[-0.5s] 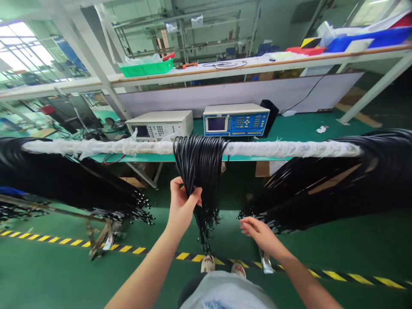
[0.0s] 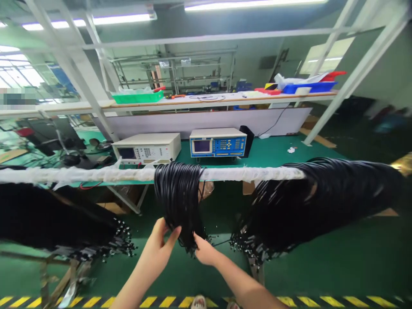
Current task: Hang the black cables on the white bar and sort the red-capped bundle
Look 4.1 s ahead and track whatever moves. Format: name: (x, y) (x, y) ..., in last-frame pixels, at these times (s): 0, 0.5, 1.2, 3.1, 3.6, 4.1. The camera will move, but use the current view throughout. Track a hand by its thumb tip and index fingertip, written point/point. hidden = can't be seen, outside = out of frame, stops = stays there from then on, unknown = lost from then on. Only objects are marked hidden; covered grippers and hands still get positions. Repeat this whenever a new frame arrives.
small black cable bundle: (180, 202) (180, 188) (180, 188) (186, 209) (207, 202) (207, 202)
large black cable bundle: (322, 202) (322, 202) (410, 187) (306, 185) (331, 200) (376, 205)
left hand: (179, 225)/(174, 217) (219, 205)/(232, 199) (268, 160)/(254, 162) (184, 199)/(183, 204) (204, 219)/(176, 213) (346, 201)/(324, 185)

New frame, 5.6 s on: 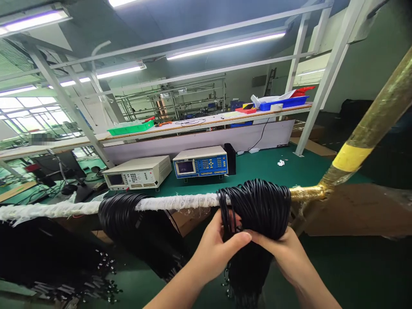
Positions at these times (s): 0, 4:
small black cable bundle: (138, 230) (105, 240)
large black cable bundle: (256, 227) (208, 232)
left hand: (245, 231)/(239, 223) (118, 234)/(115, 245)
right hand: (247, 228)/(243, 219) (263, 216)/(263, 216)

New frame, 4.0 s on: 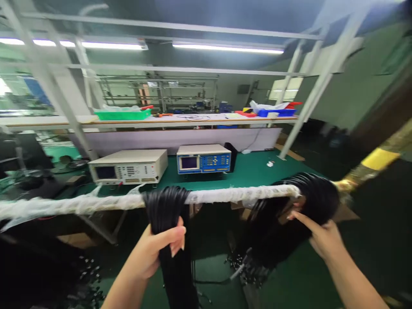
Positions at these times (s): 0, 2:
large black cable bundle: (296, 219) (272, 239)
left hand: (187, 228)/(179, 241) (184, 239)/(180, 237)
right hand: (297, 207)/(295, 208) (195, 306)/(197, 300)

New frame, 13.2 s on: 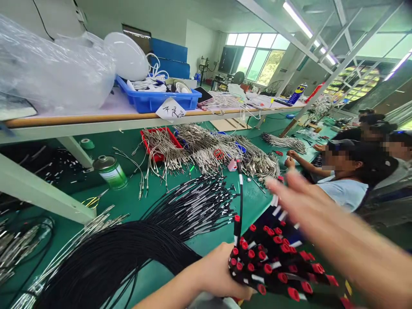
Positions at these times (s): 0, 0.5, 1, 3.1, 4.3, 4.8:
red-capped black cable bundle: hidden (258, 258) (207, 214) hidden (228, 236) (224, 234)

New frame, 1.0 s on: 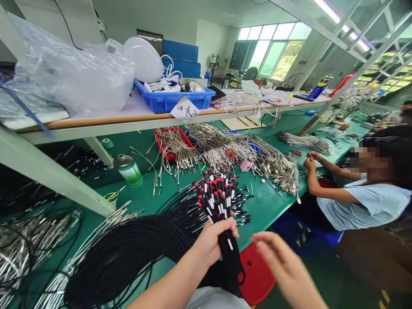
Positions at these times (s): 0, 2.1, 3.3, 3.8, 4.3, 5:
red-capped black cable bundle: (222, 215) hidden (243, 238) (240, 236) (240, 238) (244, 236)
left hand: (235, 221)/(235, 217) (219, 231)/(222, 223) (242, 240)/(242, 236) (219, 197)/(218, 199) (235, 220)/(237, 219) (242, 223)/(244, 215)

